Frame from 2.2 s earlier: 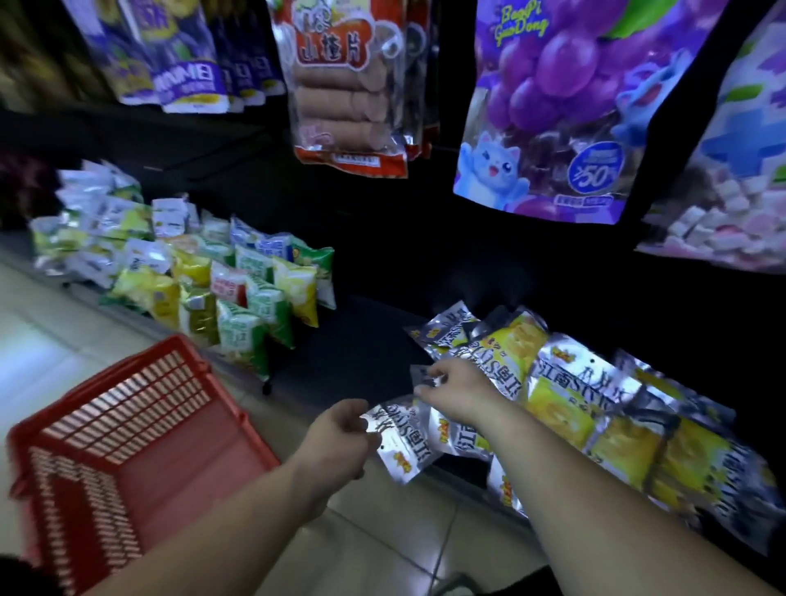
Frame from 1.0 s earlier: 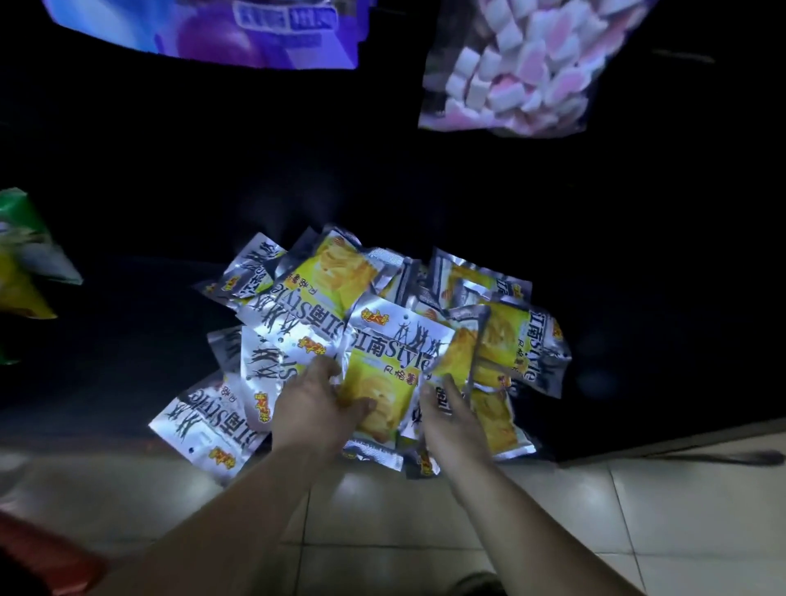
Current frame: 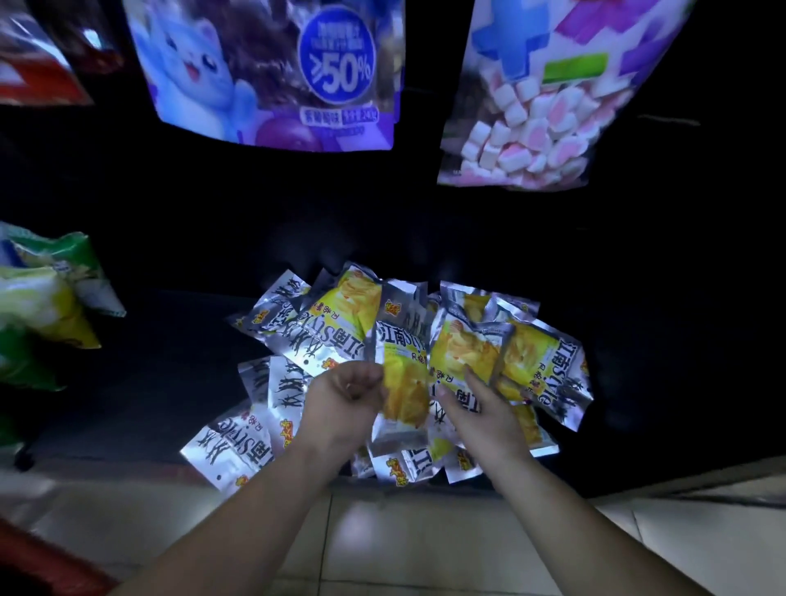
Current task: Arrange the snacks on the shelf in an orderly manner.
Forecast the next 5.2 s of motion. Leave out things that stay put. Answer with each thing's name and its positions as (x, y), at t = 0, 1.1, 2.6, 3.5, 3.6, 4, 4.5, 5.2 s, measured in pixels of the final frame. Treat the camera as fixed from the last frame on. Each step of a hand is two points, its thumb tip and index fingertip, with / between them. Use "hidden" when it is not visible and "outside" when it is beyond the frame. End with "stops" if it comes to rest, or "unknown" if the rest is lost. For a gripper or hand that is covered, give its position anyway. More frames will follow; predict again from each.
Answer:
silver and yellow chip packet: (402, 366) (63, 322) (200, 243) stops
silver and yellow chip packet: (273, 310) (273, 310) (244, 318) (200, 296) (189, 306) (151, 320) (173, 300) (164, 301)
left hand: (378, 394)/(384, 378) (93, 364)/(73, 337) (223, 338)/(225, 336) (111, 259)/(90, 242) (107, 287)/(80, 292) (160, 360)/(135, 353) (163, 364)/(148, 334) (175, 360)/(164, 328)
right hand: (440, 381)/(461, 357) (123, 338)/(125, 296) (241, 324)/(230, 295) (204, 285)/(204, 247) (189, 286)/(193, 246) (162, 316)/(172, 296) (188, 316)/(189, 296) (166, 325)/(173, 288)

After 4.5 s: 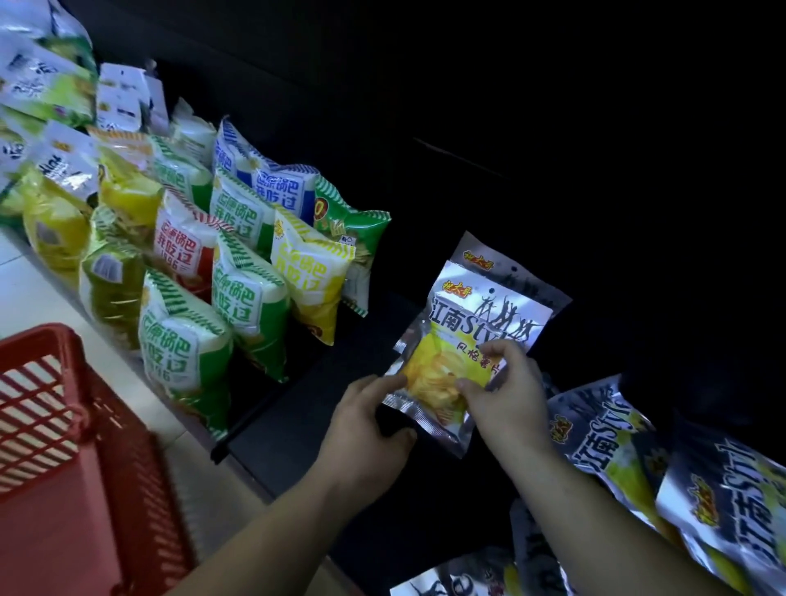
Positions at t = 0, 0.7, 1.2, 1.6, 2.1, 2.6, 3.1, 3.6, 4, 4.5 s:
silver and yellow chip packet: (464, 354) (460, 354) (451, 351) (451, 349) (458, 348) (457, 350) (483, 308) stops
silver and yellow chip packet: (454, 580) (454, 580) (454, 580) (454, 580) (454, 580) (454, 580) (454, 580) outside (414, 557) (414, 414)
left hand: (410, 432)/(407, 378) (418, 425)/(418, 371) (415, 470)/(411, 429) (425, 449)/(414, 397) (422, 411)/(417, 364) (439, 430)/(420, 370) (437, 474)/(433, 439) (433, 585)/(449, 534) (409, 494)/(465, 411) (371, 452)/(348, 439)
right hand: (459, 374)/(478, 352) (451, 391)/(473, 338) (467, 422)/(481, 363) (457, 451)/(455, 390) (445, 392)/(448, 323) (446, 398)/(450, 349) (480, 437)/(471, 393) outside/(498, 531) (464, 550)/(466, 435) (427, 433)/(450, 399)

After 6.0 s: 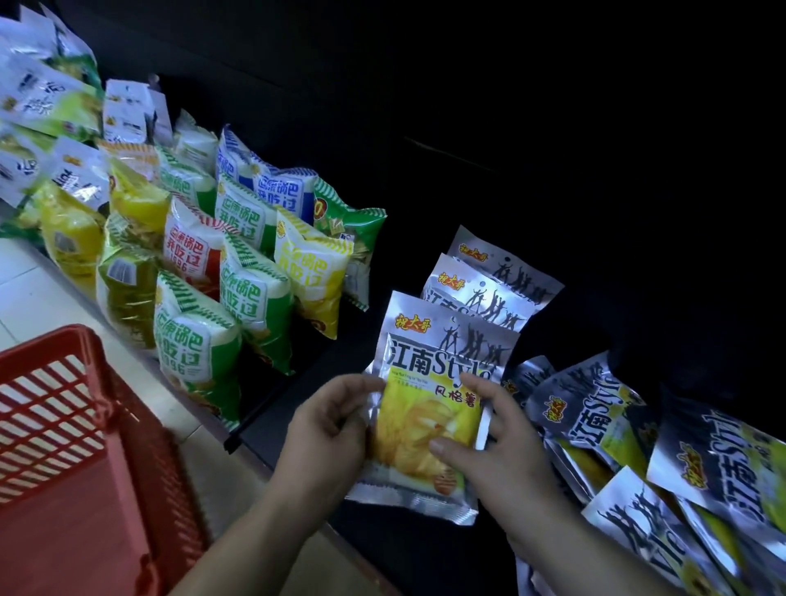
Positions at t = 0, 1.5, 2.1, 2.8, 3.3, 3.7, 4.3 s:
silver and yellow chip packet: (427, 408) (422, 379) (448, 310) stops
silver and yellow chip packet: (725, 467) (725, 467) (725, 467) (734, 418) (509, 455) (415, 443) (403, 407)
left hand: (356, 415)/(384, 394) (404, 450)/(380, 382) (617, 558)/(613, 497) outside (506, 474)/(497, 379) (371, 441)/(387, 367) (398, 493)/(387, 402)
right hand: (428, 445)/(455, 378) (445, 410)/(454, 368) (717, 569)/(699, 518) outside (519, 410)/(522, 380) (433, 426)/(444, 401) (420, 396)/(431, 388)

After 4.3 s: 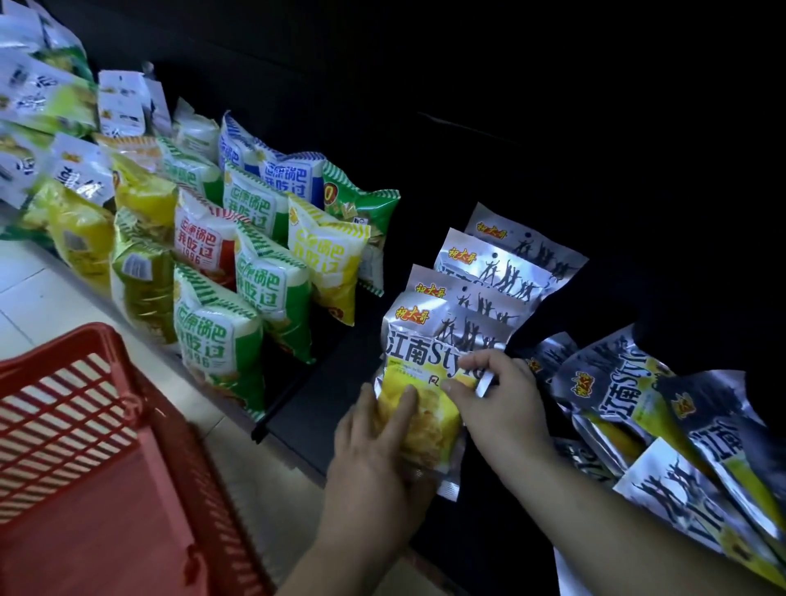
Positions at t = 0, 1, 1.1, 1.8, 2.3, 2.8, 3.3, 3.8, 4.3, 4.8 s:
silver and yellow chip packet: (427, 391) (433, 378) (436, 378) (452, 357) stops
silver and yellow chip packet: outside outside outside outside outside outside outside outside outside (559, 567)
left hand: (430, 475)/(414, 386) (434, 454)/(407, 380) (436, 449)/(410, 380) outside outside outside outside unknown
right hand: (447, 378)/(458, 370) (464, 400)/(476, 354) (470, 400)/(483, 352) outside outside outside outside unknown

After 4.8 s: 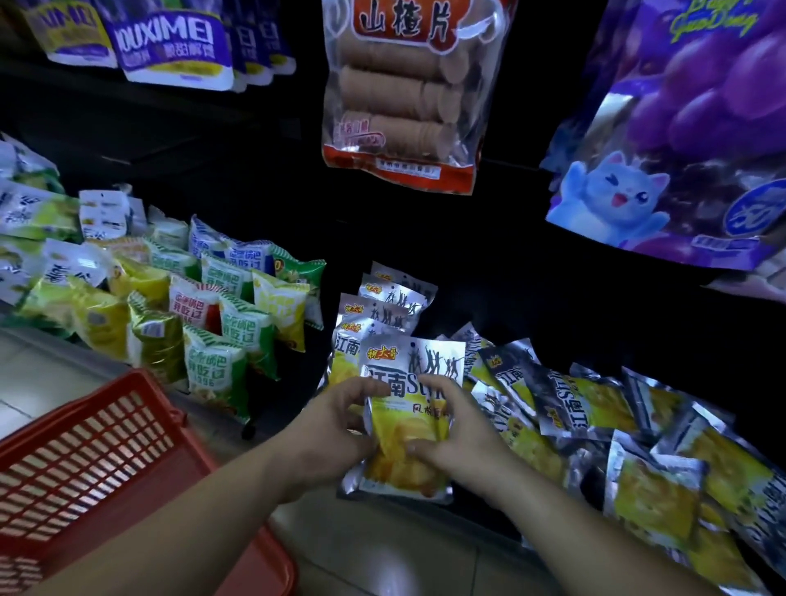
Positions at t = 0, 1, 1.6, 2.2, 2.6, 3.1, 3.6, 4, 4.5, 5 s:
silver and yellow chip packet: (408, 418) (346, 406) (342, 397) (346, 400) (351, 402) (339, 403) stops
silver and yellow chip packet: (506, 437) (506, 437) (506, 437) (506, 437) (506, 437) (506, 437) (506, 437) (513, 452) (594, 475) (631, 476)
silver and yellow chip packet: (651, 498) (651, 498) (651, 498) (651, 498) (651, 498) (651, 498) (651, 498) (658, 503) (711, 517) (750, 554)
silver and yellow chip packet: (453, 425) (453, 425) (453, 425) (453, 425) (453, 425) (453, 425) (453, 425) (453, 425) (510, 452) (529, 458)
left hand: (370, 444)/(391, 397) (350, 438)/(333, 393) (345, 435)/(328, 389) (359, 424)/(332, 389) (351, 442)/(340, 395) (397, 393)/(374, 350) (535, 475)/(497, 427) (552, 505)/(510, 429) (632, 519)/(589, 447) (618, 512)/(604, 460)
right hand: (402, 442)/(414, 375) (351, 420)/(353, 387) (358, 390)/(362, 368) (359, 395)/(362, 380) (363, 387)/(369, 377) (396, 368)/(398, 374) (578, 467)/(571, 453) (600, 497)/(599, 472) (666, 511)/(670, 485) (678, 523)/(652, 497)

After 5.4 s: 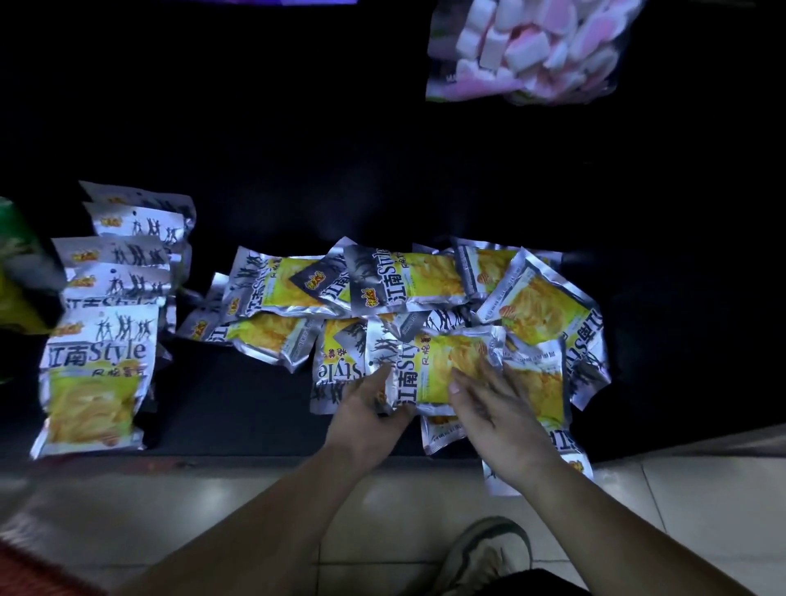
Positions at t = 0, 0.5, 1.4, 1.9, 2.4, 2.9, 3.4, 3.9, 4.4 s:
silver and yellow chip packet: (276, 285) (276, 285) (305, 278) (300, 278) (198, 299) (233, 307) (245, 308) (255, 241) (254, 261)
left hand: (417, 405)/(392, 359) (289, 333)/(287, 312) (271, 332)/(256, 303) (258, 311)/(245, 303) (139, 308)/(117, 295) (155, 295)/(148, 300) (163, 300)/(165, 291) (193, 322)/(189, 303) (235, 346)/(236, 304)
right hand: (453, 386)/(449, 368) (289, 337)/(302, 354) (288, 298)/(296, 280) (241, 292)/(240, 278) (168, 270)/(188, 264) (209, 284)/(210, 268) (222, 308)/(229, 278) (235, 252)/(243, 238) (260, 272)/(263, 253)

